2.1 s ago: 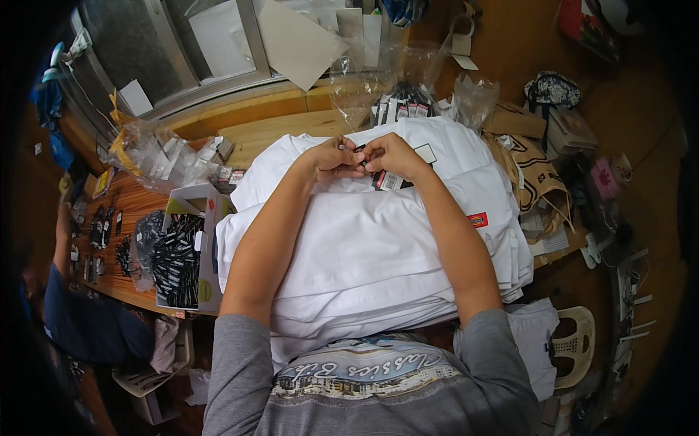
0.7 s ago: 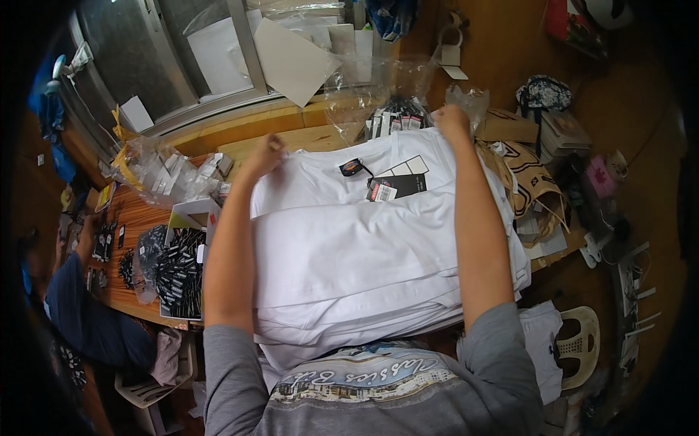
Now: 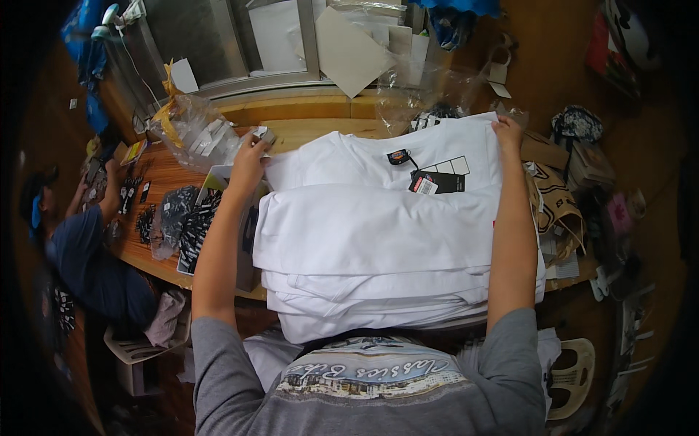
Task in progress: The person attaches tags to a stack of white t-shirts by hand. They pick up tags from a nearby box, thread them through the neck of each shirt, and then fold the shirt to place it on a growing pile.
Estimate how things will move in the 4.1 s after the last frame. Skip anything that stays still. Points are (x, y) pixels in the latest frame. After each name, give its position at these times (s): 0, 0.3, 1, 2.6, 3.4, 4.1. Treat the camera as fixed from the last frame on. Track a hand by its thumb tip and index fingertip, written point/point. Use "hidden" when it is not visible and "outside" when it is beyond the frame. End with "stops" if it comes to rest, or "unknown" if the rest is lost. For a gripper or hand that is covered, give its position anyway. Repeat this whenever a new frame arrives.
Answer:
white t-shirt with small red label: (382, 166) (393, 164) (393, 218) (379, 225) stops
white t-shirt with small red label: hidden hidden (381, 169) (381, 169) (403, 171) (395, 181)
black hang tag with size strip: hidden hidden hidden (237, 177) (482, 171) (481, 174)
left hand: (272, 159)/(271, 150) (287, 177)/(280, 165) (292, 222)/(287, 195) (235, 93)/(239, 99) (384, 146)/(382, 145) (365, 170)/(368, 160)
right hand: (489, 123)/(493, 115) (501, 125)/(502, 120) (533, 224)/(526, 221) (263, 143)/(264, 136) (391, 157)/(389, 142) (391, 153)/(392, 153)

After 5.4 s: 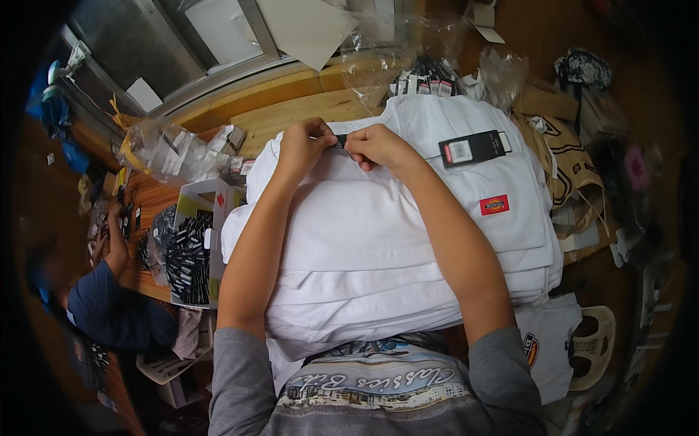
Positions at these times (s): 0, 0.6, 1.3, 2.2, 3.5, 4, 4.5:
white t-shirt with small red label: (366, 166) (358, 162) (352, 159) (352, 157) (357, 159) (363, 158) (365, 158)
black hang tag with size strip: (473, 148) (462, 152) (461, 153) (463, 151) (430, 151) (422, 153) (421, 153)
left hand: (332, 140)/(328, 139) (332, 142)/(327, 145) (337, 136)/(330, 143) (339, 136)/(326, 133) (354, 145)/(352, 145) (355, 142)/(349, 143) (354, 143)/(343, 130)
right hand: (344, 148)/(346, 154) (348, 137)/(352, 147) (344, 137)/(353, 151) (350, 134)/(353, 136) (374, 159)/(372, 148) (367, 160)/(366, 151) (366, 159)/(365, 152)

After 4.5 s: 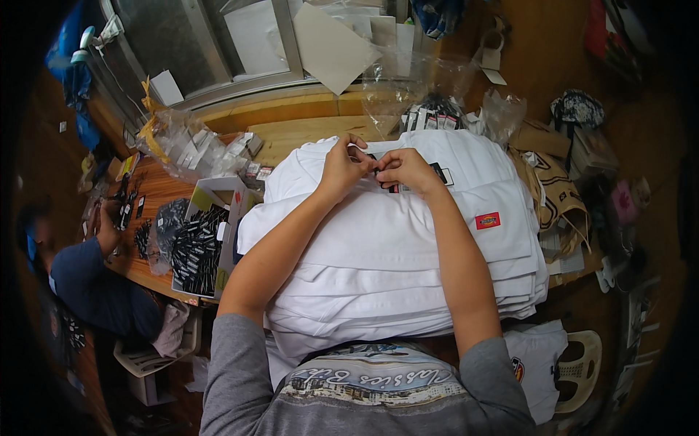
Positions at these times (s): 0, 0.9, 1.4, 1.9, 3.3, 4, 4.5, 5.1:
white t-shirt with small red label: (380, 174) (386, 170) (380, 167) (381, 169) (370, 159) (384, 218) stops
left hand: (371, 161)/(362, 149) (370, 184)/(364, 167) (367, 172)/(362, 162) (374, 126)/(371, 132) (246, 172)/(244, 160) (386, 257)/(399, 213) (194, 203)/(192, 196) (158, 166)/(164, 165)
right hand: (379, 177)/(379, 170) (377, 192)/(374, 183) (376, 188)/(372, 180) (369, 178)/(369, 173) (502, 112)/(504, 103) (536, 229)/(538, 226) (584, 180)/(578, 180) (348, 131)/(331, 126)

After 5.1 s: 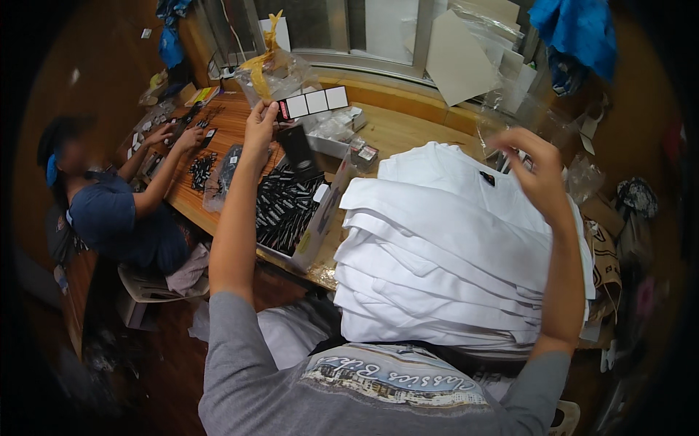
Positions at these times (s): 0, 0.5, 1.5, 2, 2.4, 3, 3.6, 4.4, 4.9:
white t-shirt with small red label: (481, 191) (481, 191) (508, 201) (511, 203) (497, 201) (496, 200) (492, 195) (487, 194) (485, 193)
black hang tag with size strip: (303, 122) (412, 111) (566, 198) (566, 208) (567, 216) (557, 213) (556, 213) (546, 216) (540, 216)
left hand: (274, 101)/(279, 103) (403, 80)/(404, 83) (491, 183)/(494, 176) (524, 189)/(522, 191) (487, 177)/(486, 173) (487, 182)/(488, 170) (475, 174)/(473, 167) (483, 168)/(480, 166) (467, 169)/(467, 164)
right hand: (512, 153)/(501, 143) (394, 129)/(405, 69) (567, 208)/(557, 195) (572, 187)/(563, 178) (531, 200)/(530, 182) (510, 175)/(509, 172) (502, 164)/(503, 163) (487, 174)/(485, 179) (489, 174)/(494, 181)

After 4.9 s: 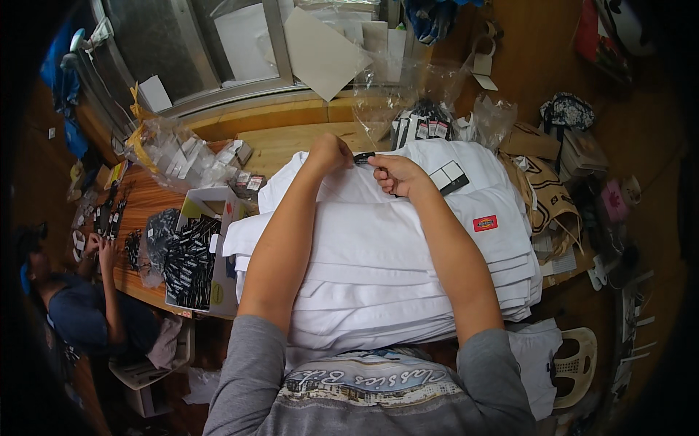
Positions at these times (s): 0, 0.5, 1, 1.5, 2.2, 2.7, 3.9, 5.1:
black hang tag with size strip: (443, 179) (442, 179) (442, 179) (442, 180) (447, 177) (431, 181) (429, 184) (422, 185)
left hand: (348, 162)/(347, 157) (357, 162)/(350, 160) (357, 165)/(354, 157) (358, 159)/(355, 153) (343, 163)/(338, 156) (378, 158)/(376, 161) (378, 176)/(374, 165) (260, 193)/(260, 175)
right hand: (370, 159)/(377, 165) (374, 155)/(378, 161) (383, 161)/(382, 162) (375, 162)/(378, 163) (401, 190)/(405, 182) (387, 183)/(390, 174) (382, 187)/(383, 179) (470, 138)/(479, 132)

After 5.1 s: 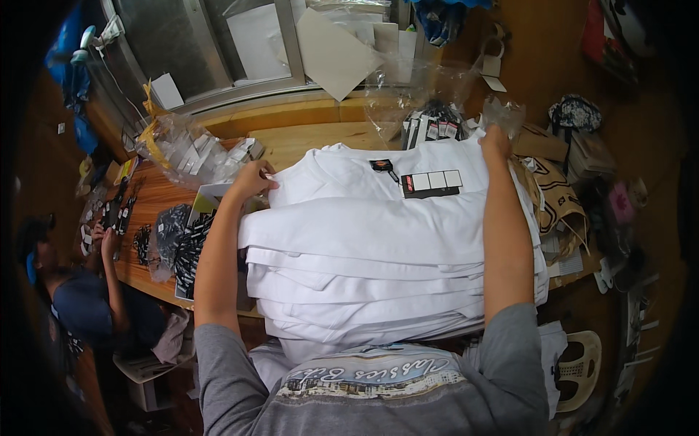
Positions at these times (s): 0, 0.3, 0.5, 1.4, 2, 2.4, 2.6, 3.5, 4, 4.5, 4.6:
white t-shirt with small red label: (374, 177) (383, 171) (426, 213) hidden hidden hidden hidden hidden hidden hidden hidden
bundle of white t-shirts: (374, 283) (374, 283) (374, 283) (473, 239) (467, 256) (455, 262) (454, 278) (531, 412) outside outside outside
left hand: (273, 189)/(273, 172) (253, 178)/(251, 171) (356, 172)/(354, 145) (449, 189)/(451, 167) (416, 159)/(419, 136) (420, 186)/(424, 165) (428, 228)/(436, 192) (420, 401)/(437, 393) (479, 417)/(507, 414) (512, 405)/(523, 404) (541, 390)/(553, 391)
right hand: (480, 139)/(489, 133) (519, 162)/(514, 150) (536, 234)/(531, 230) (527, 159)/(487, 179) (542, 282)/(527, 251) (519, 275)/(530, 248) (507, 282)/(508, 255) unknown

